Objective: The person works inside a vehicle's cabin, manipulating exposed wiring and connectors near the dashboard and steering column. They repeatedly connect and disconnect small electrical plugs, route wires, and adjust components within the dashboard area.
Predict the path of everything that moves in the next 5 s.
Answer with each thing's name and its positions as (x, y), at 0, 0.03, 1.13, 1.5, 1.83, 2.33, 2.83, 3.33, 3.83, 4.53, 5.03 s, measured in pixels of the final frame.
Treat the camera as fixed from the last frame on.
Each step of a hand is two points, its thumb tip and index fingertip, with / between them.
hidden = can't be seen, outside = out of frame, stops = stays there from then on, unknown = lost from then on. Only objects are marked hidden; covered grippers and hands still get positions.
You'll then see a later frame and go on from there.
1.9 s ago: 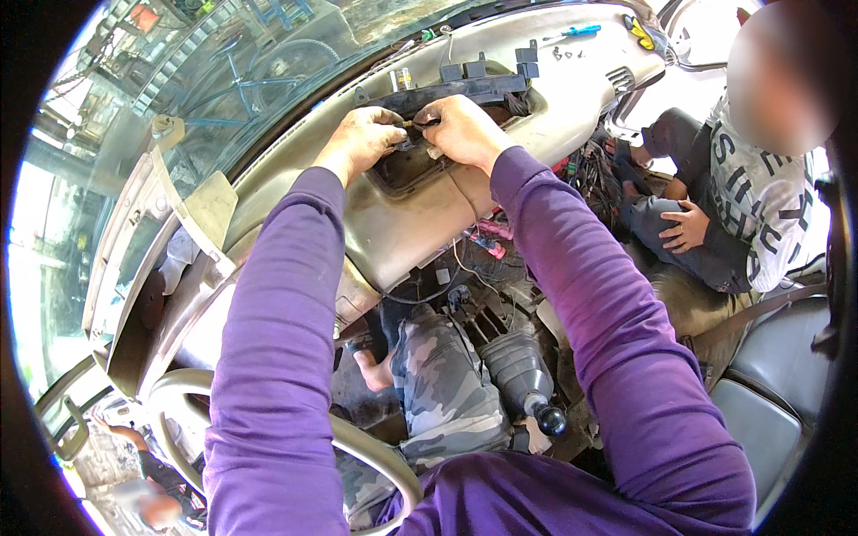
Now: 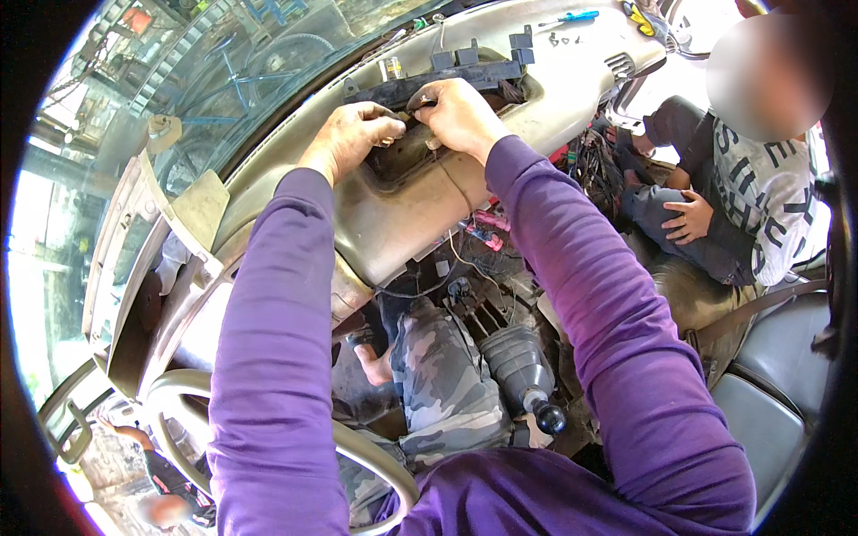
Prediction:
small electrical connector socket: (393, 129) (392, 130) (386, 119) (386, 129) (383, 135) (395, 121) (395, 123) (404, 136) (407, 125) (399, 148) (393, 147)
small metal pin: (421, 106) (421, 107) (423, 102) (427, 100) (425, 104) (426, 109) (431, 109) (430, 106) (430, 106) (456, 86) (454, 87)
left hand: (398, 126)/(396, 123) (398, 123)/(397, 122) (386, 92)/(398, 110) (392, 107)/(395, 120) (392, 112)/(390, 126) (405, 121)/(397, 126) (410, 142)/(402, 107) (409, 159)/(410, 126) (417, 116)/(416, 118) (409, 133)/(410, 122) (402, 144)/(414, 121)
right hand: (418, 113)/(411, 108) (418, 112)/(411, 106) (418, 109)/(414, 102) (422, 109)/(414, 102) (428, 112)/(425, 102) (432, 116)/(436, 108) (434, 112)/(429, 105) (424, 111)/(427, 104) (428, 106)/(429, 100) (448, 86)/(442, 81) (446, 87)/(440, 81)

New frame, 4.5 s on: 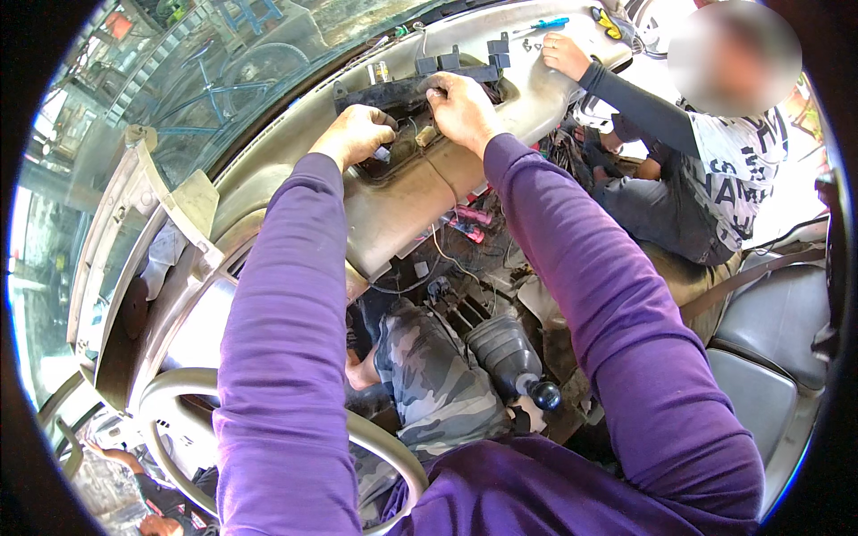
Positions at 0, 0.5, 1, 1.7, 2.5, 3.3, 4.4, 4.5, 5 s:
small electrical connector socket: (383, 151) (379, 150) (385, 139) (391, 133) hidden (471, 310) (396, 126) (407, 123) (394, 108)
small metal pin: (436, 92) (434, 93) (428, 97) (416, 118) (556, 167) (453, 510) hidden hidden hidden
left hand: (391, 137)/(390, 128) (385, 148)/(395, 127) (376, 149)/(393, 119) (380, 143)/(397, 118) (393, 136)/(391, 129) outside/(414, 478) (383, 506)/(401, 500) (375, 508)/(395, 502) (353, 128)/(334, 128)
right hand: (428, 92)/(422, 88) (427, 93)/(421, 88) (423, 98)/(416, 96) (411, 127)/(405, 119) (561, 166)/(550, 158) (482, 511)/(489, 515) (417, 117)/(407, 110) (422, 118)/(411, 106) (410, 113)/(401, 94)

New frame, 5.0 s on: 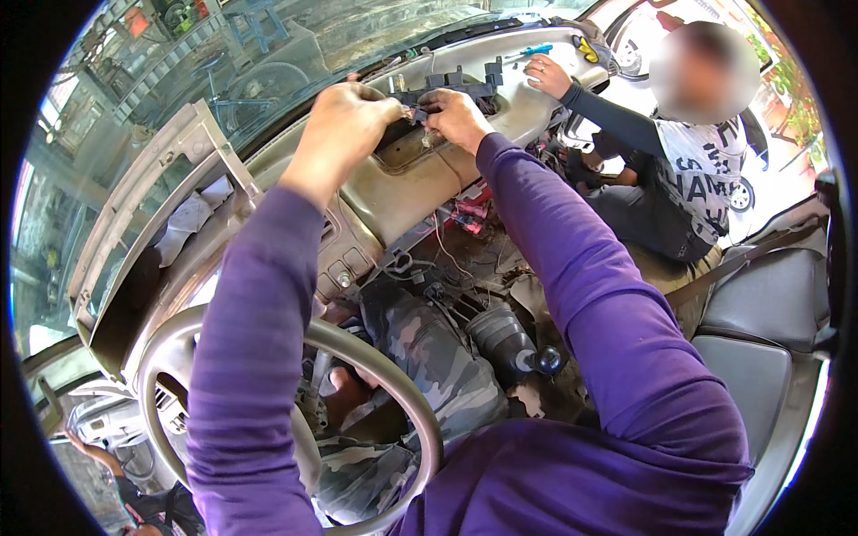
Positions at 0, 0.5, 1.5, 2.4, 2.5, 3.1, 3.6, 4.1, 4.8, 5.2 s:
small electrical connector socket: (417, 115) (443, 110) (383, 118) (407, 122) (410, 119) (393, 112) (394, 116) (394, 124) (389, 114) (395, 113)
black-handled hand tool: hidden hidden (674, 359) (661, 250) (577, 167) (435, 118) (428, 123) stops
thin gray wire: hidden (404, 224) (365, 210) (400, 207) (402, 206) (408, 203) (408, 205) (408, 207) (408, 204) (415, 205)
left hand: (403, 111)/(382, 114) (441, 113)/(419, 101) (394, 99)/(379, 113) (411, 117)/(402, 121) (412, 116)/(401, 111) (394, 123)/(392, 102) (388, 126)/(389, 105) (377, 124)/(391, 117) (383, 125)/(387, 112) (391, 124)/(391, 111)
right hand: (430, 120)/(423, 105) (437, 115)/(438, 99) (666, 375)/(669, 375) (654, 228)/(645, 210) (571, 174)/(560, 173) (424, 123)/(430, 123) (426, 131)/(419, 124) (420, 133)/(412, 124) (415, 133)/(404, 123) (423, 132)/(411, 122)

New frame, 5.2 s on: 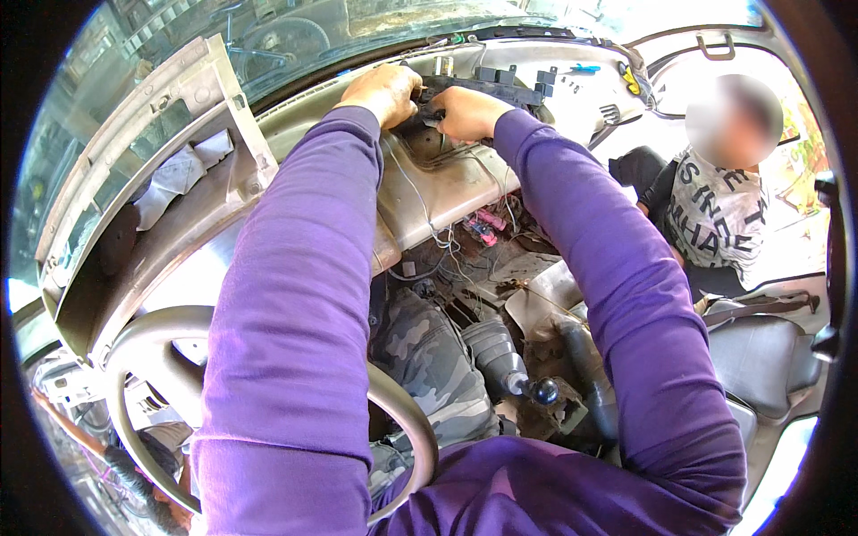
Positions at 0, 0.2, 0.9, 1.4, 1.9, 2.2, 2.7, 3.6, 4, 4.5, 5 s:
small electrical connector socket: (420, 98) (415, 97) (420, 98) (412, 98) (415, 100) (420, 99) (417, 99) (420, 101) (417, 101) (415, 98) (434, 135)
black-handled hand tool: (450, 121) (450, 121) (465, 131) (494, 136) (476, 139) (476, 136) (478, 136) (479, 139) stops
thin gray wire: (422, 202) (420, 203) (423, 203) (417, 206) (421, 205) (422, 203) (422, 203) (424, 205) (421, 203) (420, 208) (458, 199)
left hand: (412, 109)/(414, 95) (408, 110)/(410, 96) (409, 110)/(413, 96) (407, 112)/(409, 97) (401, 113)/(409, 103) (402, 110)/(411, 101) (403, 111)/(413, 98) (403, 111)/(412, 100) (402, 109)/(412, 99) (400, 95)/(401, 87) (413, 137)/(417, 135)
right hand: (444, 124)/(431, 110) (444, 126)/(430, 116) (441, 125)/(433, 128) (471, 120)/(455, 111) (454, 123)/(437, 117) (451, 125)/(434, 111) (447, 125)/(436, 121) (448, 127)/(437, 120) (449, 128)/(434, 120) (440, 124)/(431, 120) (443, 123)/(435, 120)

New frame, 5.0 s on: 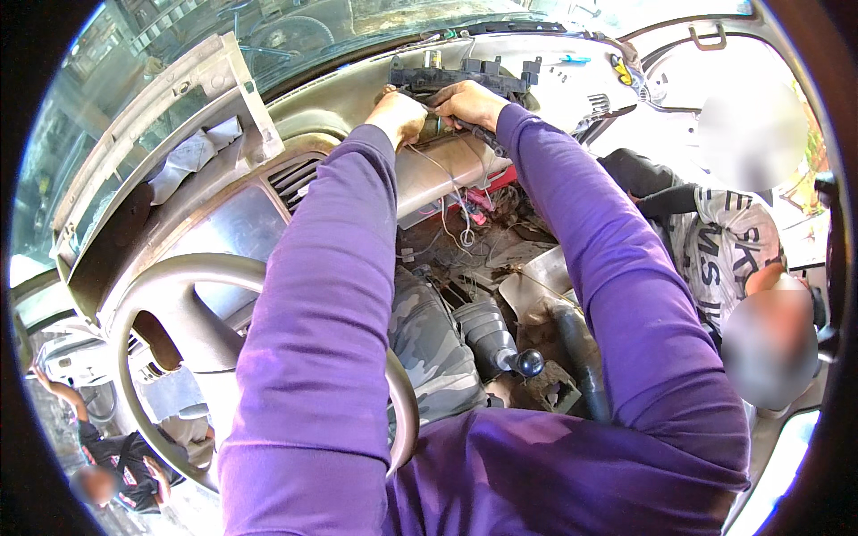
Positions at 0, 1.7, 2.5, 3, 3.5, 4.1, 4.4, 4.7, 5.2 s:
small electrical connector socket: (429, 123) (416, 76) (414, 71) (412, 72) (413, 79) (410, 84) stops
thin gray wire: (452, 184) (459, 151) (455, 146) (454, 147) (455, 147) (453, 152) stops
left hand: (410, 125)/(414, 124) (414, 58)/(425, 52) (413, 54)/(417, 36) (409, 57)/(415, 32) (411, 64)/(417, 42) (408, 71)/(409, 51) (402, 71)/(408, 48) (398, 72)/(410, 50) (402, 63)/(420, 69)

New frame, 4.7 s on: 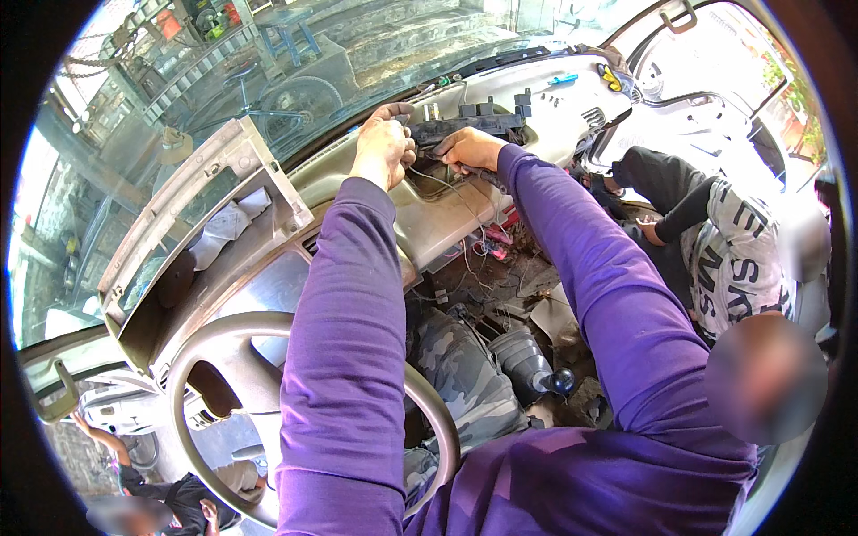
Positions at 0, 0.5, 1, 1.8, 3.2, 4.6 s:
small electrical connector socket: (410, 138) (410, 139) (406, 132) (409, 135) (421, 180) (430, 172)
thin gray wire: (464, 198) (464, 202) (462, 201) (464, 194) (469, 216) (474, 217)
left hand: (401, 130)/(407, 107) (403, 121)/(420, 124) (405, 114)/(410, 123) (391, 119)/(416, 126) (425, 162)/(425, 159) (434, 163)/(428, 164)

